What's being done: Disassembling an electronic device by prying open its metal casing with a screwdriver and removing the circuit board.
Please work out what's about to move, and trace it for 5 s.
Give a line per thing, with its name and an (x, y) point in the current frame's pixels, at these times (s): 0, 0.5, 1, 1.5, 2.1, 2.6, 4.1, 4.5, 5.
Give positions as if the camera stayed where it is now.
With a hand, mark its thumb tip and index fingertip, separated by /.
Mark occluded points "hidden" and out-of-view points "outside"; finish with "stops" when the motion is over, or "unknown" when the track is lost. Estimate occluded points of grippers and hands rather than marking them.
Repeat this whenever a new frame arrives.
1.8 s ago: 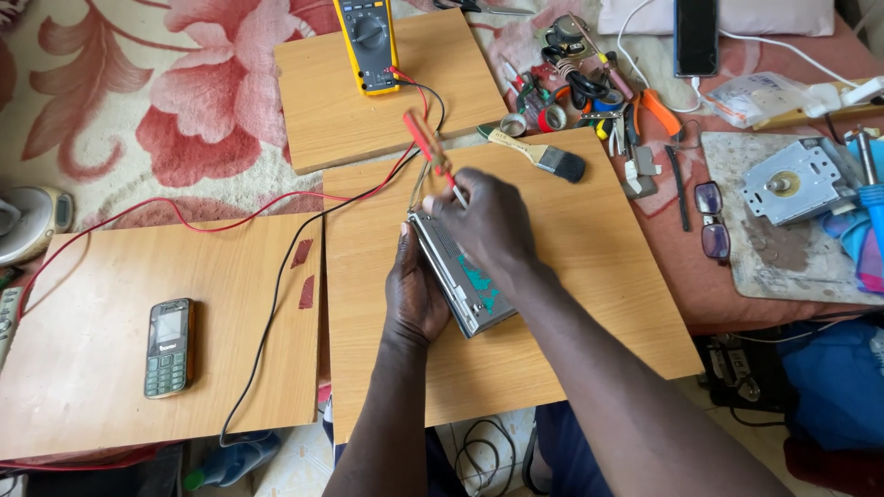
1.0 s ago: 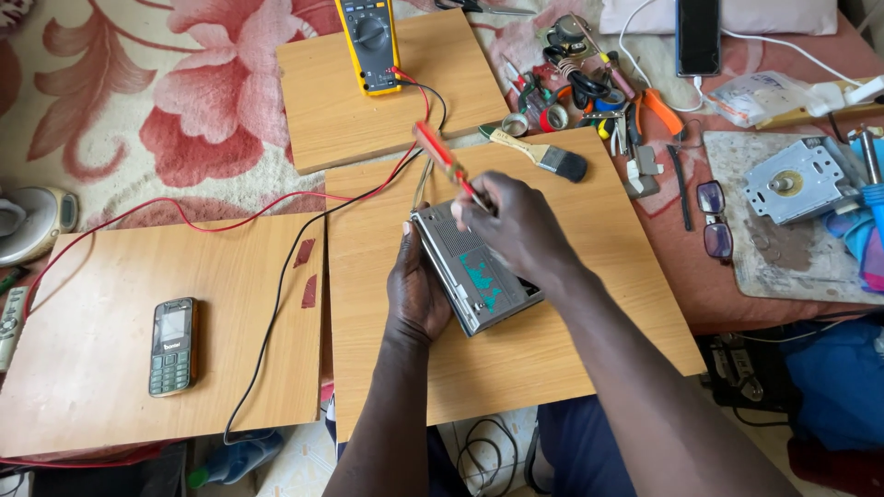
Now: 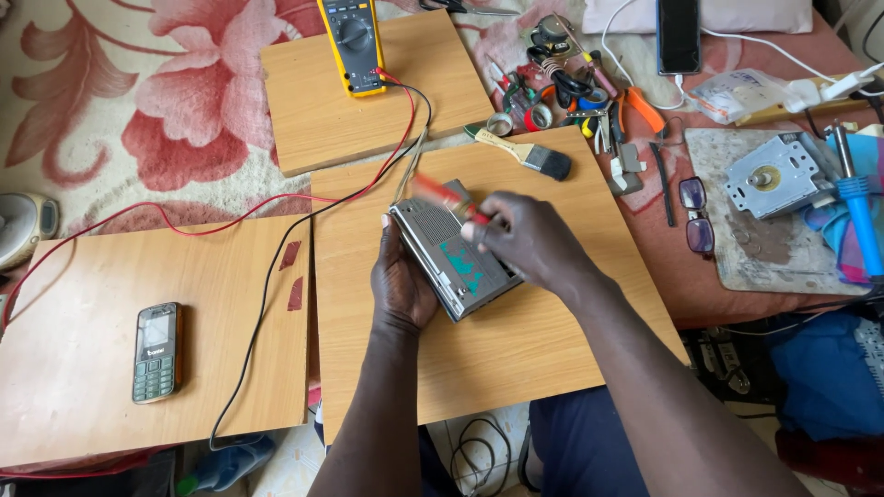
red-handled screwdriver: (459, 206) (513, 184) (530, 185) stops
grey radio back cover with teal marks: (456, 251) (462, 250) (466, 247) (453, 230) (459, 247) (456, 251) (412, 225) (480, 207) (505, 255)
black radio body with circuit board: (434, 271) (439, 274) (443, 272) (434, 263) (436, 268) (435, 271) (390, 280) (416, 263) (423, 261)
small metal screw: hidden hidden hidden hidden (522, 207) hidden (505, 191) stops
left hand: (389, 213)/(422, 200) (415, 221)/(413, 206) (439, 217)/(411, 194) (443, 228)/(410, 202) (432, 226)/(405, 200) (409, 221)/(406, 201) (356, 218)/(394, 191) (351, 219)/(418, 197) (371, 225)/(399, 217)
right hand: (468, 234)/(471, 227) (523, 202)/(529, 193) (513, 208)/(514, 202) (465, 292)/(479, 299) (527, 222)/(538, 216) (481, 225)/(505, 211) (402, 278)/(444, 210) (456, 250)/(507, 199) (479, 309)/(532, 238)

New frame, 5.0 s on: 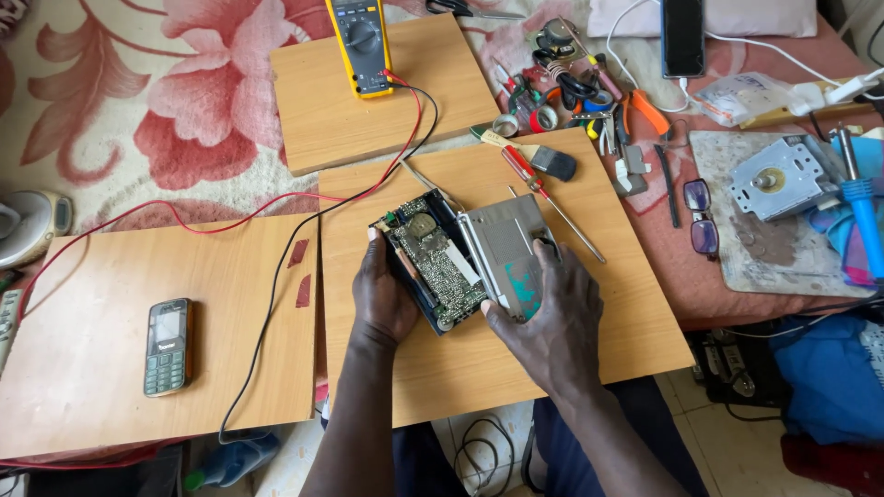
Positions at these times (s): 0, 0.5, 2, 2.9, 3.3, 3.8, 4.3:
grey radio back cover with teal marks: (514, 255) (512, 271) (512, 271) (491, 191) (459, 168) (481, 152) (480, 147)
black radio body with circuit board: (432, 261) (412, 268) stops
beige wrist strap: (421, 178) (421, 178) (421, 178) (425, 131) hidden hidden hidden
left hand: (381, 225)/(409, 218) (351, 223)/(346, 218) (357, 227)/(354, 214) (363, 221)/(352, 214) (363, 223)/(351, 216) (355, 224)/(351, 216) (348, 224)/(352, 213)
right hand: (488, 309)/(541, 238) (561, 276)/(579, 250) (492, 334)/(580, 260) (478, 252)/(537, 194) (453, 217)/(499, 169) (465, 198)/(510, 155) (470, 178)/(514, 148)

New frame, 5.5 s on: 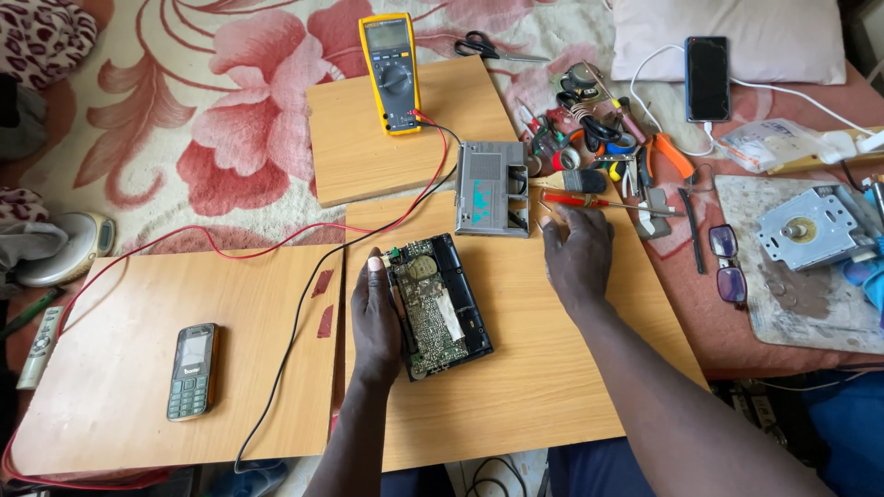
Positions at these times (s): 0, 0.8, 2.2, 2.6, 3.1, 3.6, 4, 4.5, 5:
grey radio back cover with teal marks: (493, 188) (493, 188) (490, 153) (498, 155) (504, 129) stops
right hand: (550, 222)/(554, 208) (530, 233)/(536, 217) (522, 182)/(525, 186) (541, 161)/(540, 157) (468, 219)/(463, 214) (501, 183)/(498, 180) (492, 171)/(500, 177) (493, 169)/(497, 173) (524, 191)/(524, 185)

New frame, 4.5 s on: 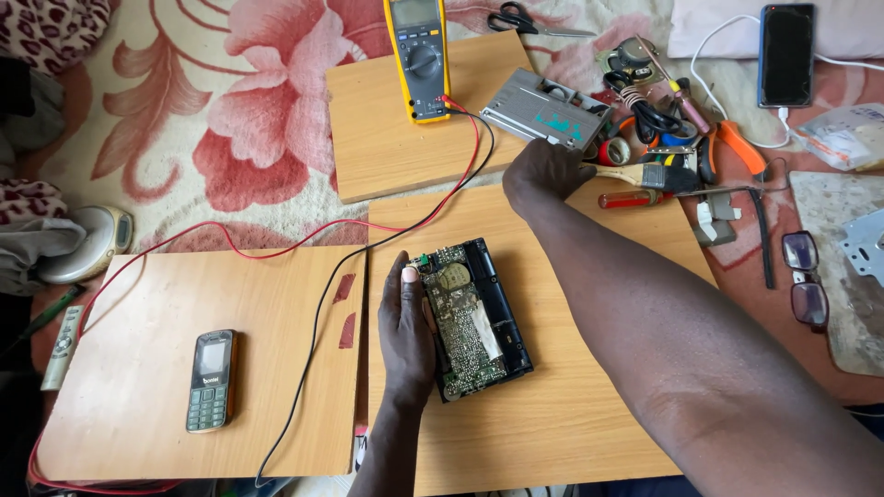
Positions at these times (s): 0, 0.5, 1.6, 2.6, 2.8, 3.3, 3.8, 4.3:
black radio body with circuit board: (471, 319) (472, 316) (471, 316) (494, 320) (500, 301) (517, 264) stops
left hand: (408, 273)/(404, 252) (409, 269)/(405, 249) (410, 271)/(405, 252) (456, 253)/(457, 242) (418, 258)/(436, 247) (458, 291)/(434, 263) (456, 298)/(426, 254) (457, 292)/(429, 249)
right hand: (530, 160)/(534, 164) (569, 189)/(570, 182) (747, 265)/(736, 270) (523, 253)/(519, 246) (553, 242)/(550, 238) (584, 267)/(593, 248) (564, 308)/(596, 259) (561, 309)/(585, 262)

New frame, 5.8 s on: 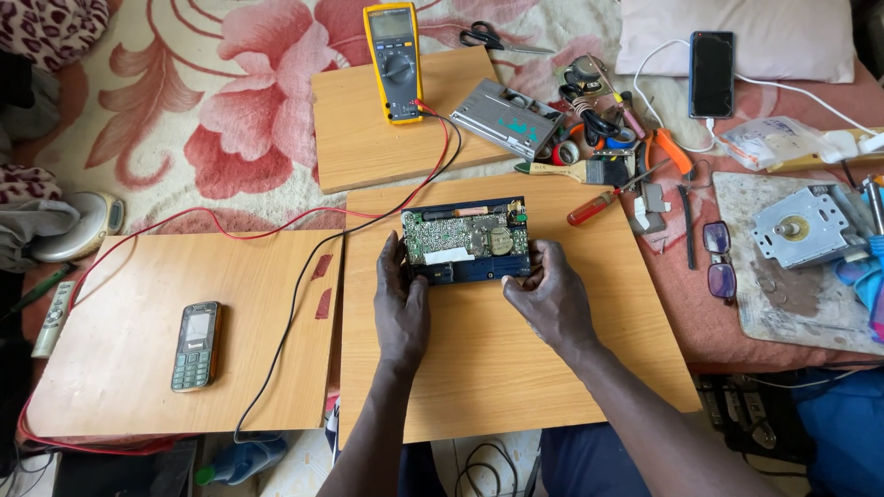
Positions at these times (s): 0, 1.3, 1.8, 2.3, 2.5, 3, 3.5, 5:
left hand: (418, 276)/(390, 227) (422, 273)/(401, 234) (421, 274)/(403, 238) (420, 274)/(403, 246) (419, 274)/(403, 248) (418, 272)/(405, 245) (419, 272)/(403, 240) (427, 276)/(409, 248)
right hand: (505, 285)/(526, 252) (503, 281)/(526, 249) (502, 282)/(524, 249) (503, 281)/(525, 248) (504, 280)/(526, 248) (503, 280)/(524, 247) (503, 280)/(524, 247) (473, 267)/(472, 261)

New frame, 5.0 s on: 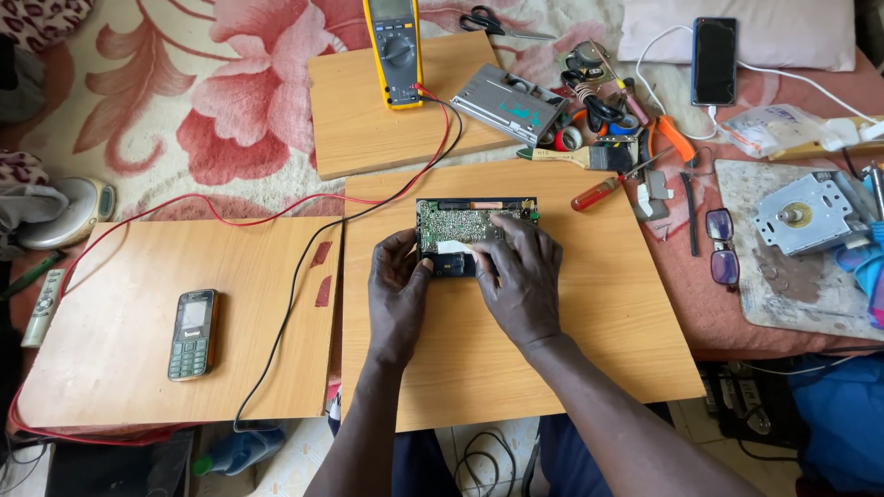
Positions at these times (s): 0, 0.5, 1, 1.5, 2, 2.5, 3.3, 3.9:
left hand: (431, 261)/(412, 234) (429, 260)/(412, 236) (428, 259)/(410, 235) (426, 262)/(400, 233) (434, 271)/(408, 237) (437, 274)/(412, 232) (468, 268)/(422, 237) (462, 260)/(421, 242)
right hand: (478, 252)/(477, 246) (481, 265)/(479, 263) (479, 265)/(475, 264) (481, 264)/(551, 214) (476, 261)/(559, 209) (475, 261)/(557, 208) stops

